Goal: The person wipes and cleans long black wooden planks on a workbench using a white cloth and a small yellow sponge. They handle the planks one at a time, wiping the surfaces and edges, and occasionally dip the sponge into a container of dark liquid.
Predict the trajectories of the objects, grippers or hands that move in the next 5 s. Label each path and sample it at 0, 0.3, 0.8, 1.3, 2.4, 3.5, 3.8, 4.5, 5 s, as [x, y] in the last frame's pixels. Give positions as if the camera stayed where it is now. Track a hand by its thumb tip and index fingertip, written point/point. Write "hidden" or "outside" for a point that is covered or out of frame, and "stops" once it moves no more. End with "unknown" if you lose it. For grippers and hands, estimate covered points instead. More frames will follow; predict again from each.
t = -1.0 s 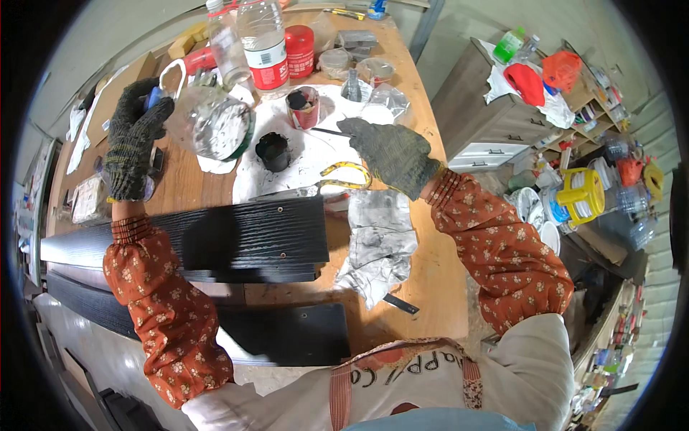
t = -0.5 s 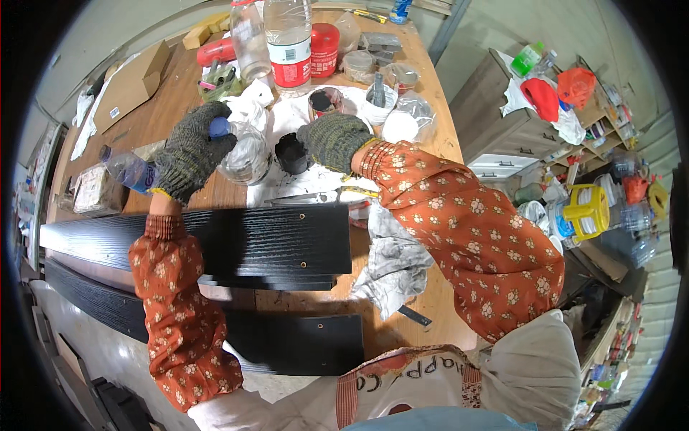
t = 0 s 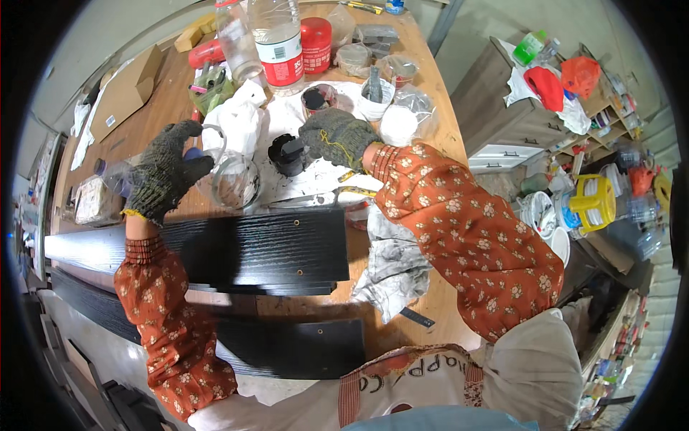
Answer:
thin metal spatula blade: [294, 145] hidden hidden hidden hidden hidden hidden [308, 152] [280, 81]
red-stained plastic cup: [319, 101] [319, 101] [327, 107] [327, 112] [331, 130] [332, 118] stops
left hand: [202, 159]/[197, 127] [244, 104]/[250, 77] [329, 99]/[320, 90] [326, 103]/[320, 93] [317, 120]/[317, 110] [320, 100]/[324, 91] [311, 98]/[315, 88] [227, 126]/[236, 110] [239, 103]/[246, 81]
right hand: [308, 147]/[308, 142] [311, 149]/[310, 142] [311, 161]/[312, 156] [306, 165]/[305, 156] [314, 162]/[313, 149] [324, 150]/[316, 143] [329, 150]/[321, 147] [314, 155]/[313, 159] [314, 81]/[298, 91]

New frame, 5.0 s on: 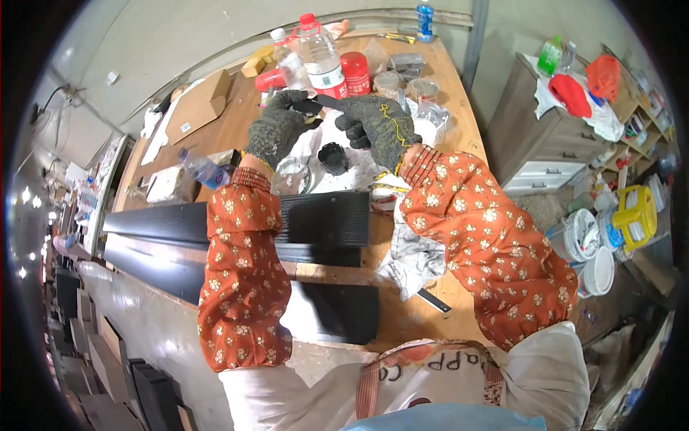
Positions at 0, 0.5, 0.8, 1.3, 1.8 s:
thin metal spatula blade: [327, 102] [299, 201] [270, 250] [236, 287] [173, 272]
small flat scraper with black putty: [307, 108] [286, 218] [263, 265] [231, 298] [171, 283]
left hand: [299, 120]/[304, 103] [293, 229]/[263, 204] [276, 272]/[246, 257] [241, 298]/[222, 297] [177, 283]/[165, 284]
right hand: [351, 102]/[340, 110] [314, 195]/[308, 193] [284, 245]/[275, 238] [257, 282]/[232, 281] [188, 268]/[170, 269]

